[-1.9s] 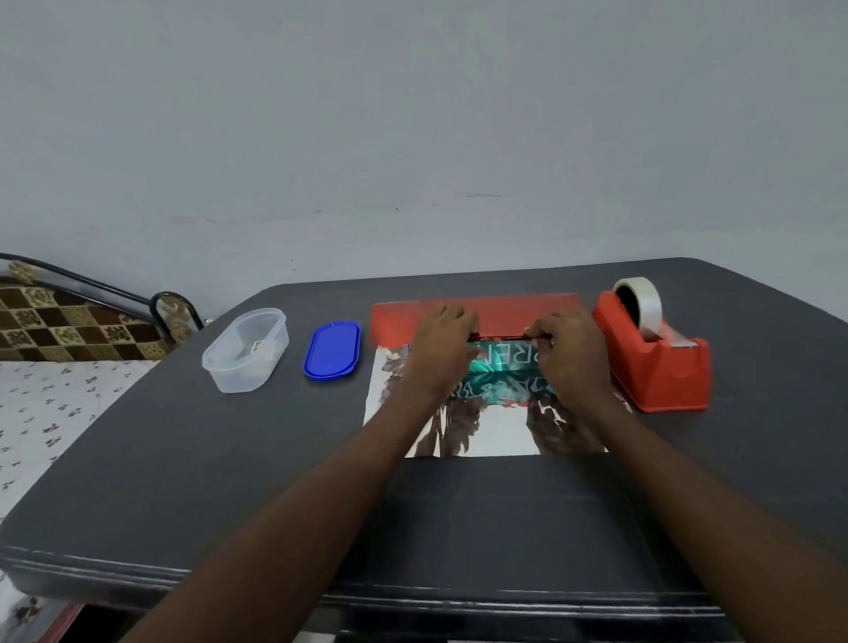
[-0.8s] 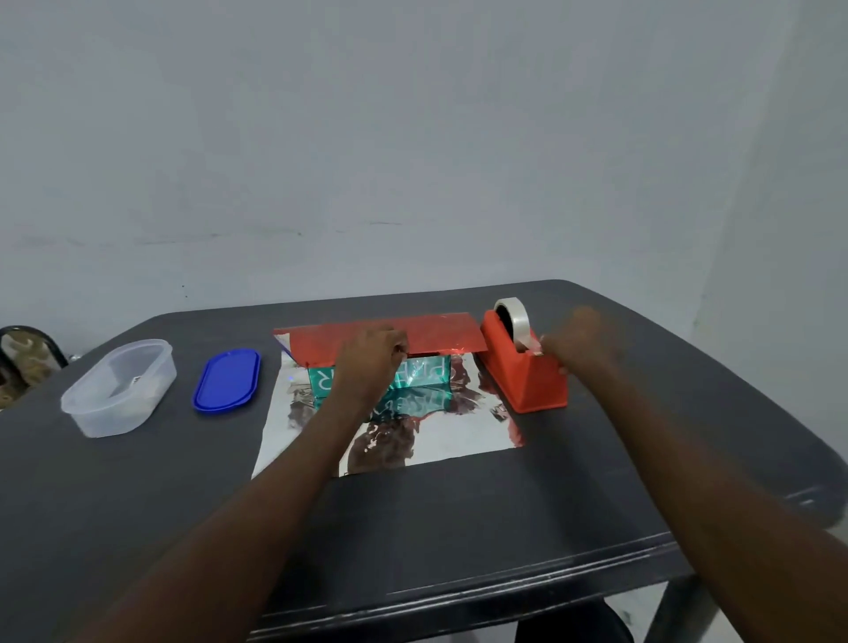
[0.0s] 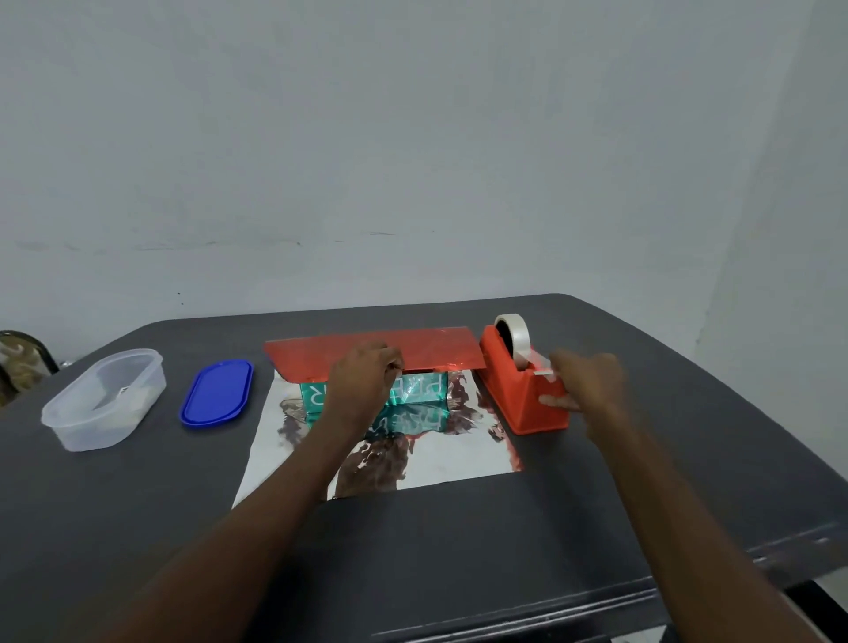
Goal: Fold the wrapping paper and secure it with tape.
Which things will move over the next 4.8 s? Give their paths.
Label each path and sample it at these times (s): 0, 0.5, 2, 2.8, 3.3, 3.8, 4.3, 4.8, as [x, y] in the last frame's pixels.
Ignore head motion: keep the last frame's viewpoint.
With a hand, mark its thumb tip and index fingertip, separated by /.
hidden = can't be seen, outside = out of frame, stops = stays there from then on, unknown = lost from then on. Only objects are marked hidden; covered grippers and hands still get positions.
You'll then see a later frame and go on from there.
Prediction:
piece of clear tape: [542, 363] [547, 386] [471, 384] [411, 367] hidden hidden hidden hidden
left hand: [396, 366]/[399, 368] [398, 364]/[399, 367] [398, 363]/[401, 369] [398, 366]/[398, 368] [396, 368]/[399, 368] [414, 373]/[398, 372] [395, 372]/[402, 363] [403, 378]/[404, 364]
right hand: [552, 362]/[550, 373] [553, 389]/[550, 403] [467, 383]/[474, 389] [412, 375]/[421, 368] [415, 368]/[431, 367] [457, 366]/[467, 352] [438, 367]/[434, 369] [439, 365]/[442, 366]

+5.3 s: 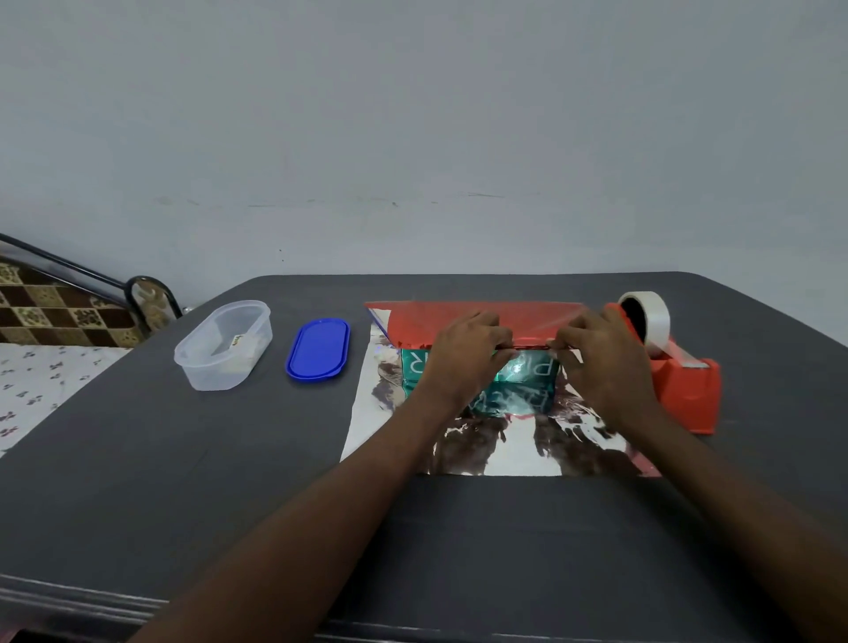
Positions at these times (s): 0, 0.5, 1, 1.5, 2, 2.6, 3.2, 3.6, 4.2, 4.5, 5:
piece of clear tape: hidden hidden hidden hidden [701, 373] [695, 389] [667, 404] [532, 338] [462, 342] [438, 341] hidden
left hand: [520, 346]/[508, 343] [502, 347]/[507, 343] [509, 323]/[509, 320] [663, 400]/[650, 284] [662, 410]/[655, 293] [649, 408]/[643, 293] [565, 352]/[564, 290] [460, 320]/[460, 318] [412, 337]/[426, 339] [399, 340]/[413, 340] [401, 336]/[413, 340]
right hand: [562, 349]/[560, 351] [549, 350]/[558, 347] [637, 322]/[639, 340] [682, 363]/[688, 358] [713, 383]/[714, 381] [693, 394]/[697, 407] [671, 392]/[668, 409] [527, 332]/[536, 350] [469, 336]/[475, 345] [444, 335]/[453, 339] [439, 343]/[449, 346]

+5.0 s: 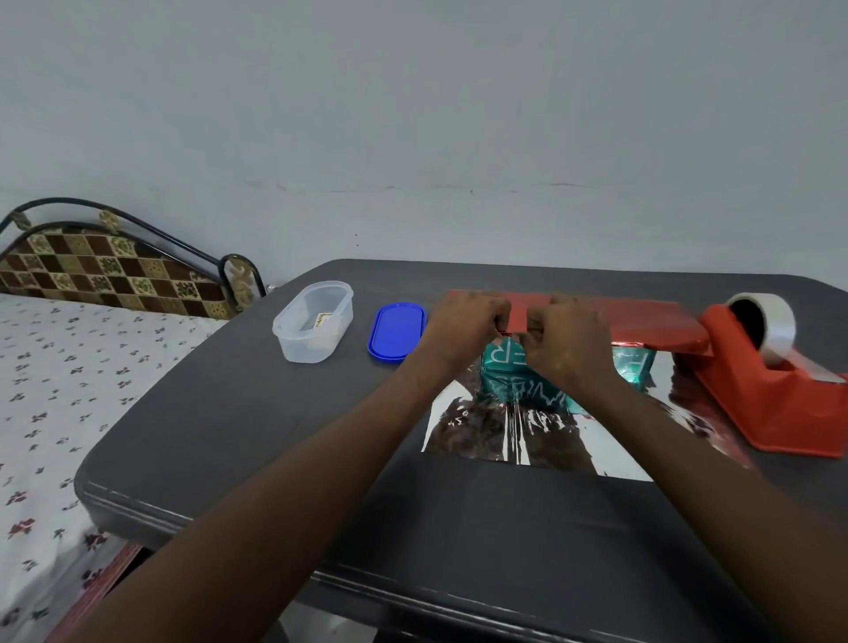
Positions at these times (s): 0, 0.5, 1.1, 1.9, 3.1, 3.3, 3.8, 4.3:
green Premier box: [522, 357] [522, 357] [522, 357] [522, 357] [522, 357] [522, 357] [557, 359] [558, 360]
left hand: [484, 325]/[497, 330] [481, 327]/[497, 329] [497, 343]/[493, 332] [493, 332]/[492, 329] [494, 336]/[511, 317] [492, 336]/[508, 320] [538, 289]/[536, 279] [562, 305]/[547, 299]
right hand: [522, 334]/[534, 338] [524, 339]/[554, 338] [545, 354]/[563, 336] [553, 340]/[553, 336] [539, 358]/[538, 327] [561, 357]/[553, 327] [558, 364]/[551, 329] [594, 339]/[593, 350]

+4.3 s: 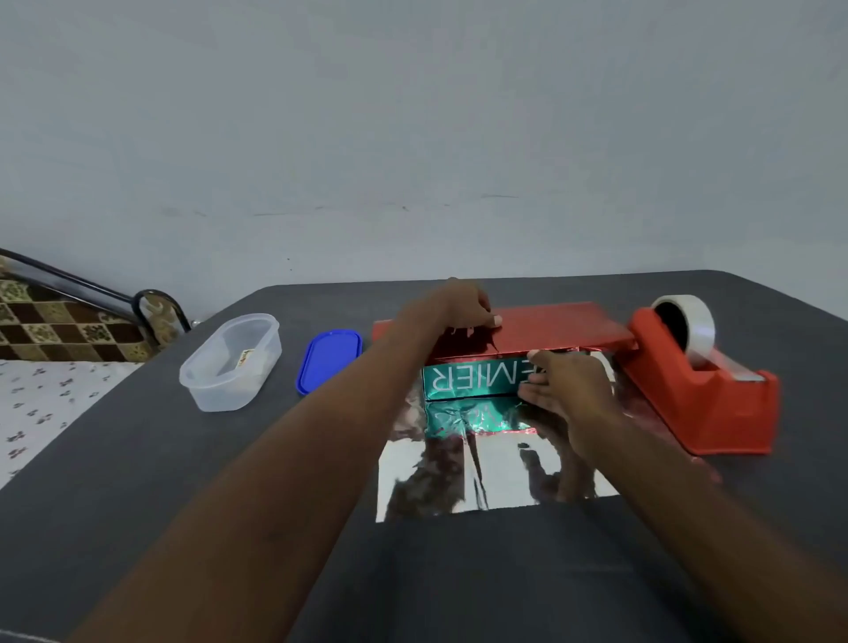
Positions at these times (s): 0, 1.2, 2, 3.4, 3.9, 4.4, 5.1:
red and silver wrapping paper: [510, 391] [513, 417] [512, 422] [506, 430] [531, 429] [515, 392] [517, 385]
left hand: [498, 321]/[485, 315] [460, 344]/[428, 353] [443, 369]/[440, 355] [444, 413]/[458, 371] [521, 463]/[499, 358] [489, 403]/[477, 345] [488, 399]/[479, 343]
right hand: [530, 355]/[530, 365] [523, 361]/[496, 379] [479, 356]/[499, 386] [531, 427]/[540, 385] [554, 460]/[542, 403] [547, 404]/[532, 364] [506, 377]/[508, 339]

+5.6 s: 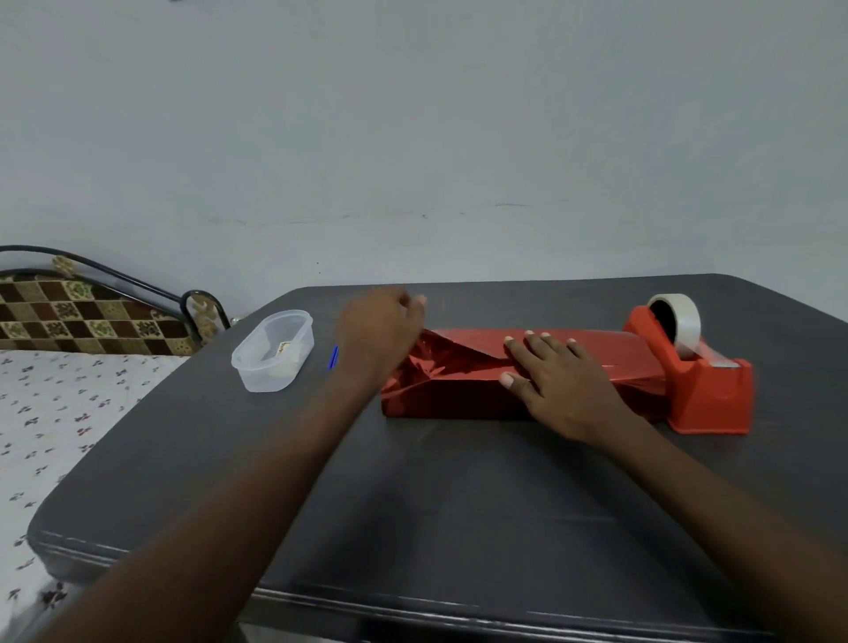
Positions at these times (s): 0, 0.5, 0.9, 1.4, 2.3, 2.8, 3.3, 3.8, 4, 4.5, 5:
piece of clear tape: hidden hidden hidden hidden hidden hidden hidden hidden [714, 335] [732, 380] [730, 384]
left hand: [420, 293]/[404, 313] [395, 328]/[390, 327] [410, 291]/[413, 297] [503, 346]/[489, 327] [523, 362]/[499, 334] [537, 387]/[511, 334] [532, 379]/[514, 332] [540, 374]/[520, 329] [536, 373]/[521, 330] [544, 375]/[521, 331] [546, 375]/[520, 329]
right hand: [504, 371]/[510, 334] [507, 372]/[511, 334] [505, 372]/[510, 334] [506, 371]/[511, 339] [534, 382]/[533, 335] [530, 382]/[534, 337] [660, 325]/[668, 340] [740, 358]/[743, 360] [728, 333]/[735, 336] [740, 381]/[731, 396] [734, 382]/[732, 390]

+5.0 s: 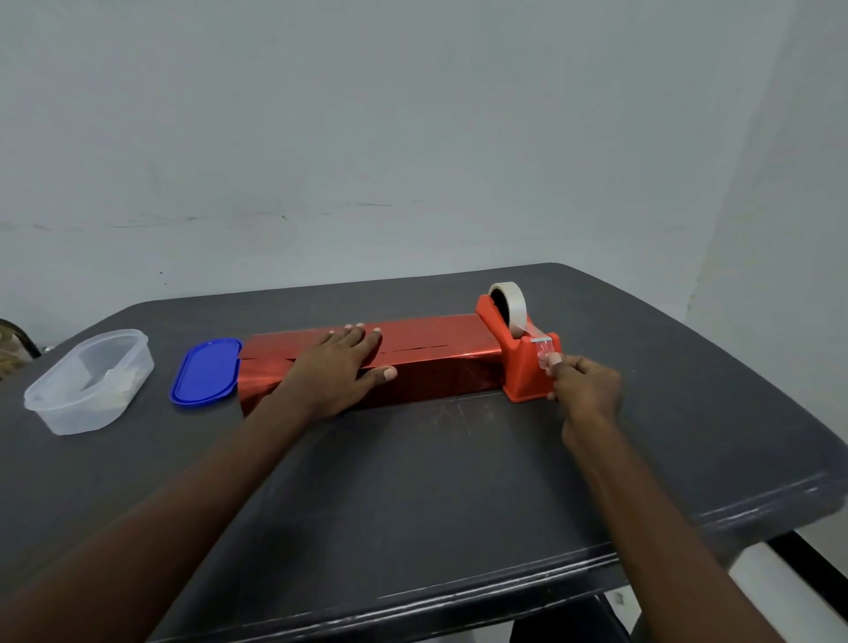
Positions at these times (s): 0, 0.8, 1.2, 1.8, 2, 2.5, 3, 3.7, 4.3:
piece of clear tape: [546, 354] [491, 336] [389, 325] [391, 342] [393, 341] [393, 349] [397, 350] hidden hidden
right hand: [548, 352]/[547, 359] [493, 342]/[491, 348] [386, 320]/[405, 327] [389, 336]/[407, 341] [394, 338]/[399, 343] [396, 345]/[398, 351] [397, 355]/[427, 348] [393, 351]/[396, 337] [389, 357]/[386, 342]

